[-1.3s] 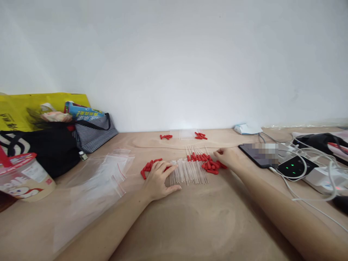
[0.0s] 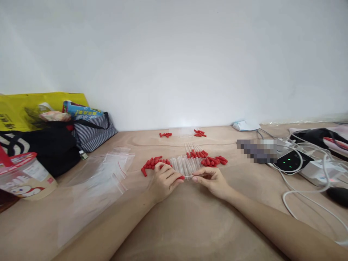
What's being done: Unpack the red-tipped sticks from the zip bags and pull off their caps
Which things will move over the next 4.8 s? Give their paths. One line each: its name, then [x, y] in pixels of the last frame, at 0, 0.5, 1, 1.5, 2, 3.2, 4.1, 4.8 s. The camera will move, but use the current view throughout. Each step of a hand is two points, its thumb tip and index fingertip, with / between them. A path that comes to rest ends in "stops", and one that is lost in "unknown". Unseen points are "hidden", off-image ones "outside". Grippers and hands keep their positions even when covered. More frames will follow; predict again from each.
clear dropper tube: [191, 176] [190, 182] [190, 183] [201, 165] hidden hidden hidden hidden
red rubber cap: [181, 178] [181, 182] [181, 182] [160, 167] [147, 164] hidden hidden hidden
clear dropper tube: hidden hidden hidden hidden hidden [197, 148] [182, 180] [171, 165]
red rubber cap: [205, 153] [205, 153] [205, 153] [205, 153] [205, 153] [203, 154] [188, 180] [204, 163]
left hand: [183, 179]/[182, 178] [182, 181]/[178, 182] [182, 182]/[178, 185] [158, 172]/[164, 167] [151, 164]/[149, 159] [171, 177]/[175, 164] [181, 177]/[181, 181] [169, 171]/[176, 163]
right hand: [194, 179]/[193, 177] [192, 183]/[190, 183] [193, 184]/[192, 185] [204, 168]/[199, 165] [195, 165]/[194, 161] [197, 154]/[199, 156] [192, 180]/[190, 180] [209, 167]/[203, 163]

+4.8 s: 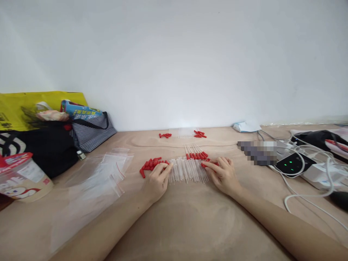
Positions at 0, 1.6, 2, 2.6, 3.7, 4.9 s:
clear dropper tube: hidden hidden [205, 147] [182, 182] [171, 166] hidden
red rubber cap: [206, 155] [206, 155] [207, 151] [188, 183] [208, 160] [220, 160]
left hand: [169, 172]/[176, 165] [177, 181]/[182, 170] [174, 177]/[180, 167] [181, 185]/[185, 176] [170, 170]/[175, 163] [183, 191]/[179, 165]
right hand: [209, 169]/[203, 165] [207, 152]/[209, 155] [205, 147]/[208, 151] [188, 183]/[186, 180] [211, 163]/[205, 158] [219, 156]/[220, 159]

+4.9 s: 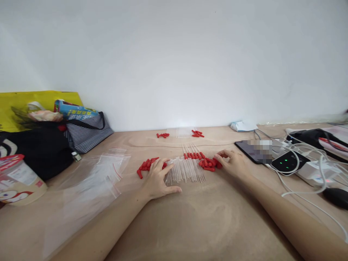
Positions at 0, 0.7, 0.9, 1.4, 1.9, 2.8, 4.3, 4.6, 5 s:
clear dropper tube: hidden hidden [198, 150] [193, 152] [182, 183] [165, 171] hidden hidden hidden
red rubber cap: [202, 155] [202, 155] [201, 156] [198, 158] [190, 184] [200, 176] hidden hidden hidden
left hand: [180, 191]/[176, 165] [171, 190]/[160, 185] [169, 186]/[163, 186] [167, 174]/[165, 174] [178, 184]/[180, 179] [157, 175]/[164, 171] [168, 183]/[171, 174] [166, 179]/[168, 172] [165, 178]/[168, 173]
right hand: [216, 156]/[217, 158] [201, 153]/[205, 155] [200, 154]/[203, 154] [196, 157]/[198, 159] [187, 184]/[191, 184] [205, 177]/[199, 174] [209, 148]/[210, 153] [198, 152]/[201, 154] [195, 151]/[199, 151]

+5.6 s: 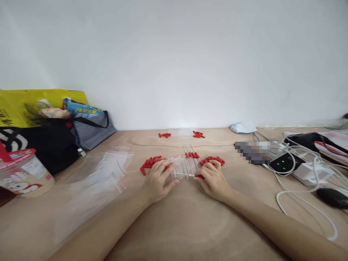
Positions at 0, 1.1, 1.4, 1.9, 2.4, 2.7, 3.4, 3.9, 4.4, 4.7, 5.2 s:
clear dropper tube: [185, 175] [183, 186] [184, 185] [171, 165] [198, 167] hidden hidden hidden hidden hidden hidden
red rubber cap: [199, 177] [191, 186] [192, 186] [208, 155] [218, 153] [216, 152] [215, 153] hidden hidden hidden hidden
clear dropper tube: hidden [193, 149] [193, 149] [193, 149] [193, 149] [193, 149] [193, 149] [193, 149] [194, 147] [184, 166] [183, 181]
red rubber cap: hidden [197, 155] [197, 155] [197, 155] [197, 155] [197, 155] [197, 155] [197, 155] [199, 149] [199, 167] [190, 180]
left hand: [176, 179]/[178, 166] [180, 184]/[182, 187] [180, 186]/[182, 187] [169, 170]/[176, 162] [196, 166]/[199, 167] [208, 180]/[201, 168] [173, 175]/[175, 171] [172, 174]/[175, 172] [172, 174]/[175, 170] [171, 171]/[171, 157] [182, 181]/[181, 181]
right hand: [197, 176]/[197, 177] [191, 188]/[193, 189] [193, 188]/[192, 188] [211, 159]/[206, 154] [218, 156]/[220, 156] [218, 151]/[220, 152] [214, 149]/[215, 156] [195, 152]/[200, 153] [194, 144]/[195, 145] [195, 166]/[196, 167] [188, 183]/[187, 179]

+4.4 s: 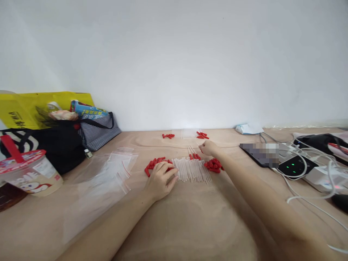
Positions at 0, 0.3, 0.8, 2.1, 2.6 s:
clear dropper tube: [198, 148] [189, 168] [188, 184] [184, 183] [177, 163]
red rubber cap: [203, 151] [204, 169] [195, 183] [202, 182] [218, 158]
left hand: [176, 176]/[179, 171] [175, 173]/[175, 158] [186, 183]/[186, 183] [182, 183]/[180, 185] [172, 169]/[181, 163]
right hand: [199, 145]/[200, 146] [200, 168]/[201, 169] [193, 185]/[192, 181] [203, 186]/[201, 188] [220, 161]/[216, 157]

